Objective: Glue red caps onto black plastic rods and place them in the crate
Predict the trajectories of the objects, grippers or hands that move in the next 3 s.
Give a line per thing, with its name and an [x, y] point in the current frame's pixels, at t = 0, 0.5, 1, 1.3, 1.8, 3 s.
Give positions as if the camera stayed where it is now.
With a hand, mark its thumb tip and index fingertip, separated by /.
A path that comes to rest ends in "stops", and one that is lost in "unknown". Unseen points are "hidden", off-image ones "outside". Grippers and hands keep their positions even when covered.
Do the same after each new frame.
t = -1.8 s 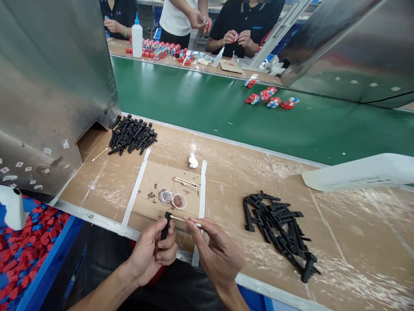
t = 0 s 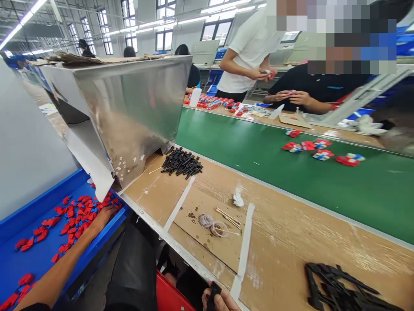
black plastic rod: [210, 278] [218, 280] [212, 266] [222, 266] [213, 262] [219, 283]
red and blue cap: hidden [92, 211] [190, 236] [196, 237] [199, 230] [231, 273]

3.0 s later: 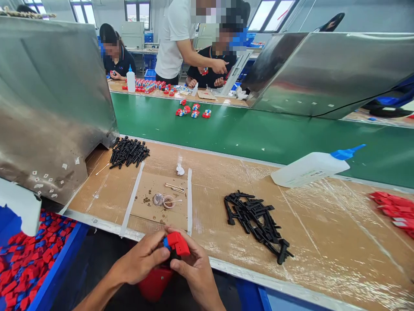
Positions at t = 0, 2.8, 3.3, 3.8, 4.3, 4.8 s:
black plastic rod: [169, 257] [276, 306] hidden hidden hidden hidden
red and blue cap: [177, 243] [280, 295] hidden hidden hidden hidden
black plastic rod: hidden hidden hidden [283, 264] [150, 251] [155, 225]
right hand: [173, 263]/[169, 230] [300, 298]/[300, 299] [271, 225]/[282, 226] [285, 280]/[270, 271] [191, 277]/[196, 279] [196, 255]/[192, 258]

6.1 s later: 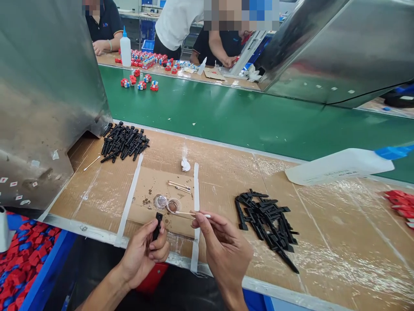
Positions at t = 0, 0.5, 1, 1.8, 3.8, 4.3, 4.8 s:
cotton swab: [193, 214] [176, 219] [174, 220] [174, 223] [180, 207] stops
black plastic rod: [157, 226] [157, 226] [156, 227] [156, 227] hidden hidden [151, 273]
red and blue cap: hidden hidden hidden hidden hidden outside [68, 276]
left hand: [157, 220]/[163, 233] [157, 219]/[164, 233] [156, 220]/[162, 234] [156, 220]/[163, 235] [19, 241]/[23, 235] outside [66, 279]/[66, 262]
right hand: [198, 217]/[199, 213] [181, 226]/[180, 219] [178, 227]/[177, 219] [178, 230]/[176, 223] unknown

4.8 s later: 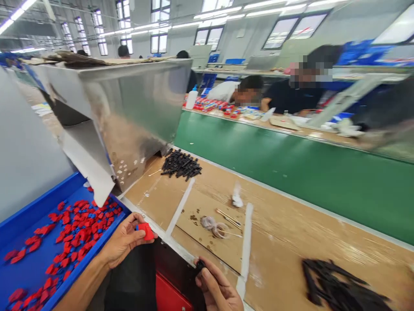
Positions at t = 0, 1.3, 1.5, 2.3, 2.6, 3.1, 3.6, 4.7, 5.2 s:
black plastic rod: [200, 267] [199, 262] [201, 267] [219, 288] [226, 298] [226, 305] [215, 281] outside outside
red and blue cap: [146, 232] [206, 241] [211, 248] [233, 285] [248, 305] outside [227, 276] outside outside
left hand: [145, 232]/[145, 223] [209, 238]/[212, 235] [215, 245]/[219, 240] [230, 292]/[231, 244] [226, 306]/[243, 280] [225, 310]/[242, 287] [221, 276]/[233, 309] unknown
right hand: [203, 271]/[199, 258] [210, 258]/[213, 252] [213, 261]/[222, 260] [229, 301]/[235, 272] outside/[253, 290] outside/[243, 290] [250, 303]/[240, 278] outside outside

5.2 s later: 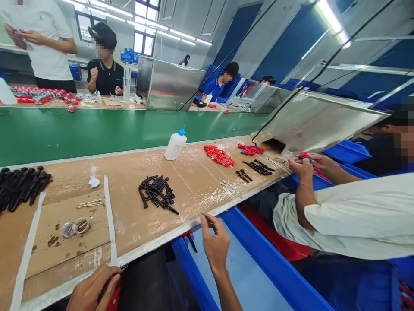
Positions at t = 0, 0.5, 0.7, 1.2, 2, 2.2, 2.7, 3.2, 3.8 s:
cotton swab: [84, 222] [84, 222] [84, 222] [84, 227] [94, 222] [98, 224] [93, 242] stops
black plastic rod: hidden [152, 233] [86, 269] [71, 266] [72, 262] stops
left hand: [116, 284]/[122, 272] [107, 277]/[119, 258] [81, 267]/[96, 261] [70, 258]/[78, 261] [72, 255]/[79, 261] stops
right hand: [202, 218]/[202, 213] [154, 241]/[152, 245] [99, 272]/[98, 271] [80, 228]/[81, 227] [96, 221]/[98, 218] [99, 224]/[101, 220] [95, 243]/[93, 238] [96, 245]/[92, 240] [98, 247]/[92, 241]

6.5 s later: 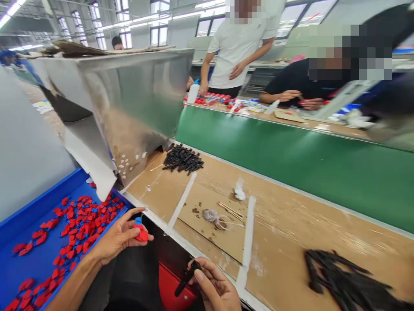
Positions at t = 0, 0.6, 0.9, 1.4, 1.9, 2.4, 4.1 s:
black plastic rod: [186, 278] [226, 282] [220, 273] [214, 276] [225, 282] [233, 288] outside
red and blue cap: [140, 231] [208, 245] [208, 248] [216, 254] [240, 278] [254, 292] outside
left hand: [141, 229]/[144, 215] [207, 236]/[204, 252] [206, 236]/[202, 253] [214, 240]/[209, 259] [236, 271]/[242, 280] [237, 300]/[243, 275] outside
right hand: [199, 270]/[197, 262] [236, 277]/[235, 272] [226, 267]/[225, 264] [220, 268]/[224, 263] [232, 295]/[237, 262] [246, 308]/[250, 269] outside

